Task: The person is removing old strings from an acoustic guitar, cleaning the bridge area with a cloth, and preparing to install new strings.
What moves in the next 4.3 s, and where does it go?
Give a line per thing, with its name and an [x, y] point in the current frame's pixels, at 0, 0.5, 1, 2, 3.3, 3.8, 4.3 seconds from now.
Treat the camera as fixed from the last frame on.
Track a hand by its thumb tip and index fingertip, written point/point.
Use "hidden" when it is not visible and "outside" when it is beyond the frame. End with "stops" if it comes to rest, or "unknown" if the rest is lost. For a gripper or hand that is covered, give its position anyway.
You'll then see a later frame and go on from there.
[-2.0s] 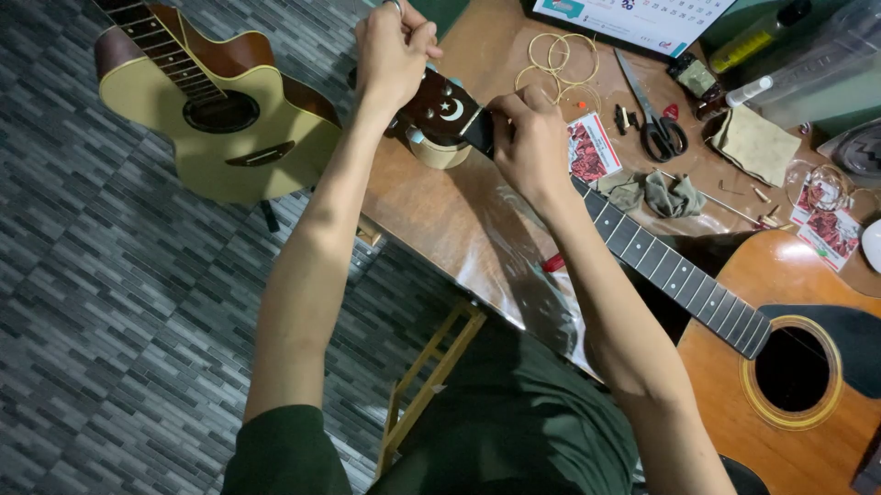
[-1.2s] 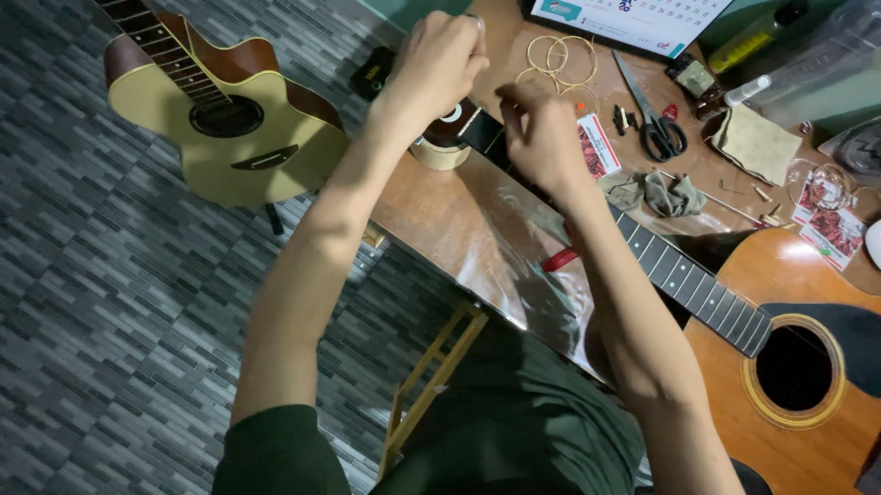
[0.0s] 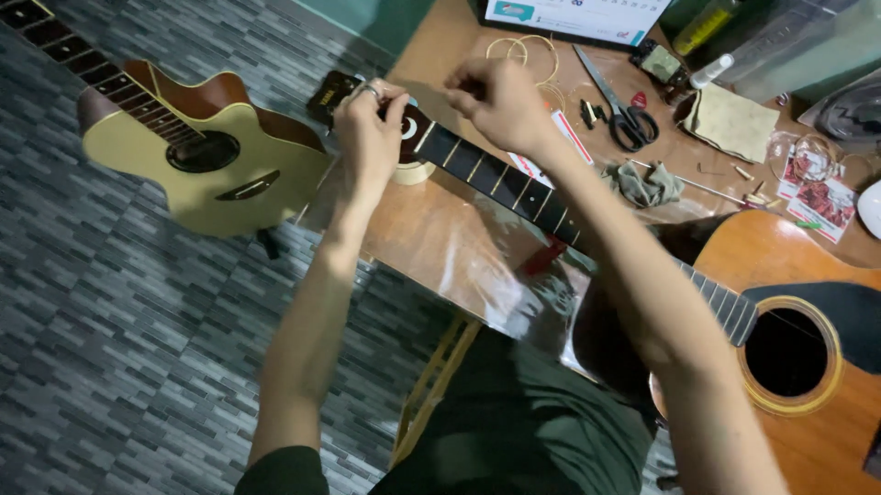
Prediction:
red string winder: [545, 256] [545, 256] [546, 90] [445, 164] [438, 168] [442, 162] [430, 93]
roll of beige masking tape: [410, 166] [410, 166] [410, 166] [410, 166] [448, 198] [445, 195] [449, 170]
orange acoustic guitar with black pickguard: [760, 333] [760, 333] [760, 333] [719, 312] [707, 324] [714, 320] [692, 298]
left hand: [403, 95]/[402, 101] [402, 96]/[398, 95] [399, 91]/[394, 92] [405, 98]/[402, 93] [481, 205]/[419, 173] [485, 213]/[415, 182] [364, 126]/[361, 118]
right hand: [446, 94]/[451, 95] [605, 197]/[597, 195] [516, 115]/[535, 105] [434, 178]/[422, 126] [433, 182]/[426, 142] [421, 186]/[413, 117] [440, 98]/[432, 103]

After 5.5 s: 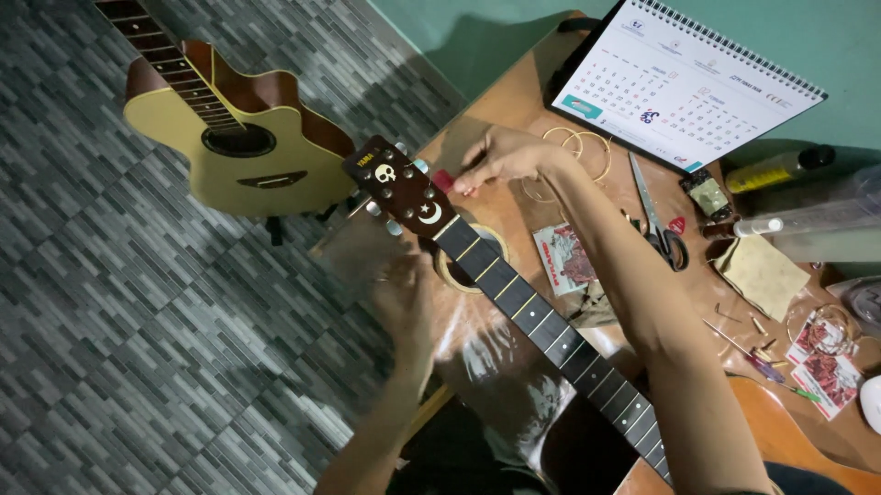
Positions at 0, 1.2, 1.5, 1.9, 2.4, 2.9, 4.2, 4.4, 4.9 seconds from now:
red string winder: [446, 180] [452, 180] [459, 183] [450, 175] [466, 184] [455, 165] [451, 178] [450, 185] [445, 175]
orange acoustic guitar with black pickguard: [666, 465] [666, 466] [658, 462] [652, 457] [653, 459] [642, 451] [644, 449] [647, 450] [724, 421]
left hand: [437, 258]/[430, 255] [474, 212]/[456, 229] [472, 215]/[454, 232] [473, 208]/[456, 218] [473, 211]/[454, 216] [475, 210]/[458, 220] [424, 198]/[430, 204] [444, 205]/[444, 202] [448, 201]/[441, 204]
right hand: [457, 197]/[465, 188] [449, 173]/[461, 173] [468, 175]/[475, 171] [431, 166]/[440, 161] [467, 167]/[472, 169] [454, 149]/[460, 138] [454, 162]/[466, 162] [449, 178]/[466, 175] [440, 161]/[451, 159]

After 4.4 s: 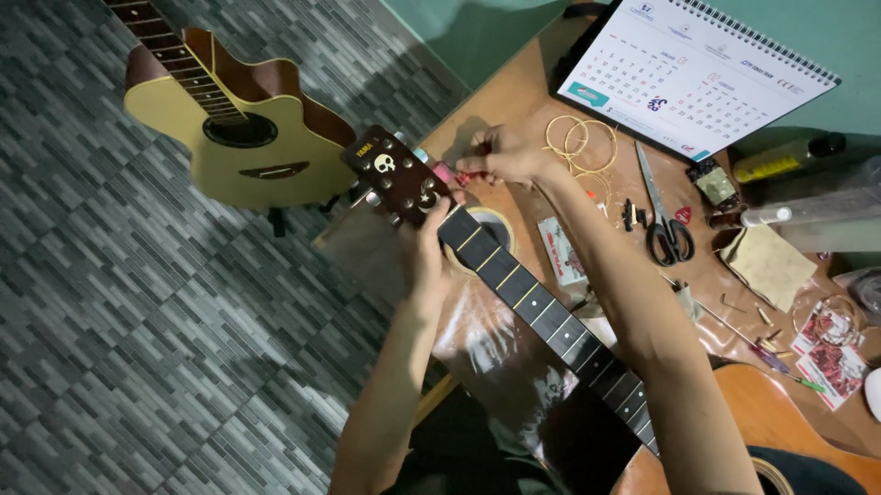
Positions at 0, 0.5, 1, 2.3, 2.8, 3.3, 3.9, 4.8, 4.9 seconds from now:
red string winder: [454, 176] [449, 165] [443, 162] [478, 158] [529, 215] [549, 223] stops
orange acoustic guitar with black pickguard: [652, 440] [731, 411] [743, 422] outside outside [707, 480] [710, 490] stops
left hand: [449, 195]/[449, 192] [453, 191]/[445, 194] [451, 194]/[436, 197] [459, 283]/[445, 267] unknown
right hand: [453, 168]/[471, 165] [444, 152]/[455, 149] [441, 139]/[450, 137] [488, 158]/[491, 158] [550, 218]/[550, 210] outside outside outside outside

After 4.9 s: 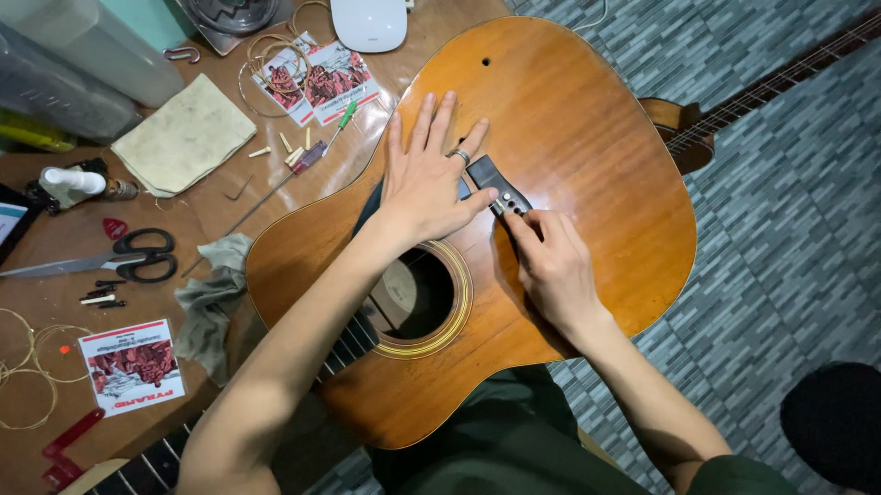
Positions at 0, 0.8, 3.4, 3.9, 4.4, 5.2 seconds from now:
right hand: [521, 229]/[509, 218] [533, 234]/[512, 213] [518, 214]/[503, 202] [517, 214]/[500, 203] [503, 212]/[493, 201] [525, 227]/[515, 212]

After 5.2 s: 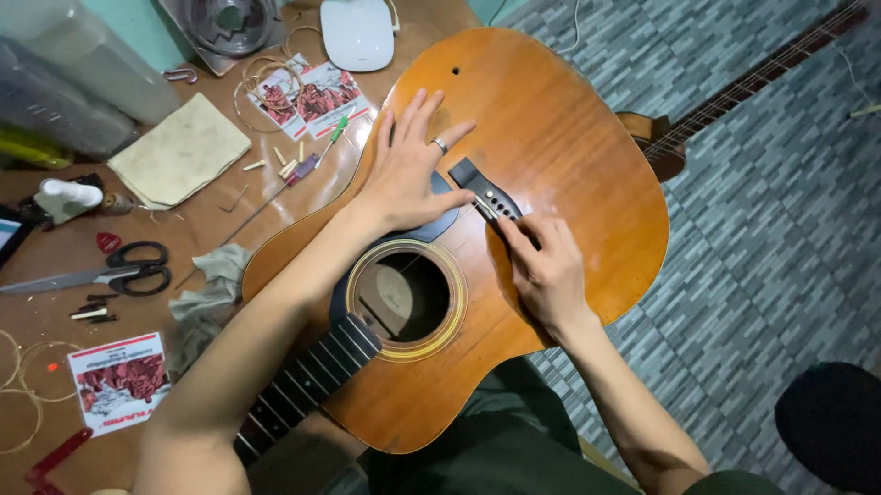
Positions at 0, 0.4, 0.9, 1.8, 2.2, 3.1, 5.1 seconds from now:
orange acoustic guitar with black pickguard: [396, 302] [398, 300] [397, 303] [399, 305] [398, 304] [385, 317] [396, 303]
left hand: [472, 197]/[473, 127] [479, 194]/[472, 126] [479, 189]/[468, 125] [483, 188]/[468, 127] [481, 187]/[468, 125] outside outside
right hand: [513, 234]/[503, 220] [508, 232]/[504, 216] [510, 226]/[499, 212] [512, 230]/[498, 213] [508, 233]/[498, 210] [498, 217]/[506, 215] [519, 224]/[502, 209]

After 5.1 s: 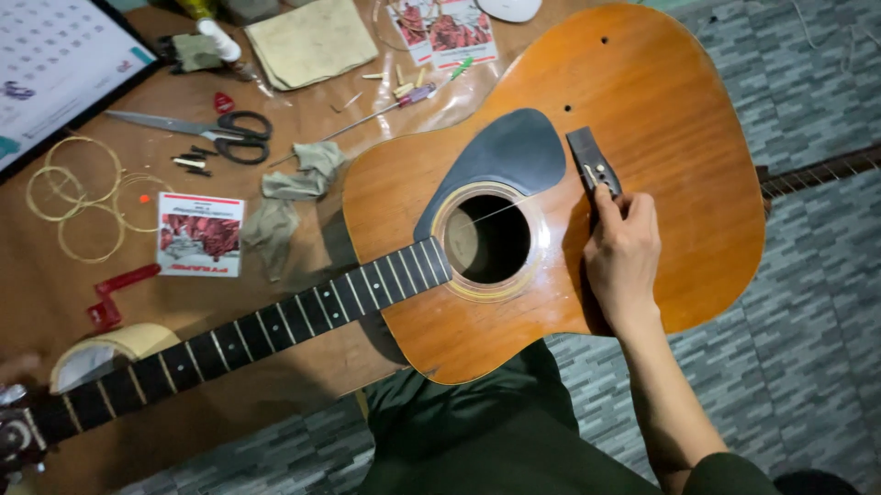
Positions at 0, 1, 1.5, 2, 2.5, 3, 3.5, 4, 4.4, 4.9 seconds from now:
coiled thin silver guitar string: [413, 16] [413, 16] [413, 16] [433, 16] [504, 337] outside outside outside outside [517, 489]
right hand: [610, 211]/[601, 190] [606, 213]/[599, 190] [543, 79]/[535, 80] outside/[489, 10] [534, 285]/[520, 288] outside/[586, 487] outside outside [603, 421]/[557, 415] [547, 448]/[541, 429]

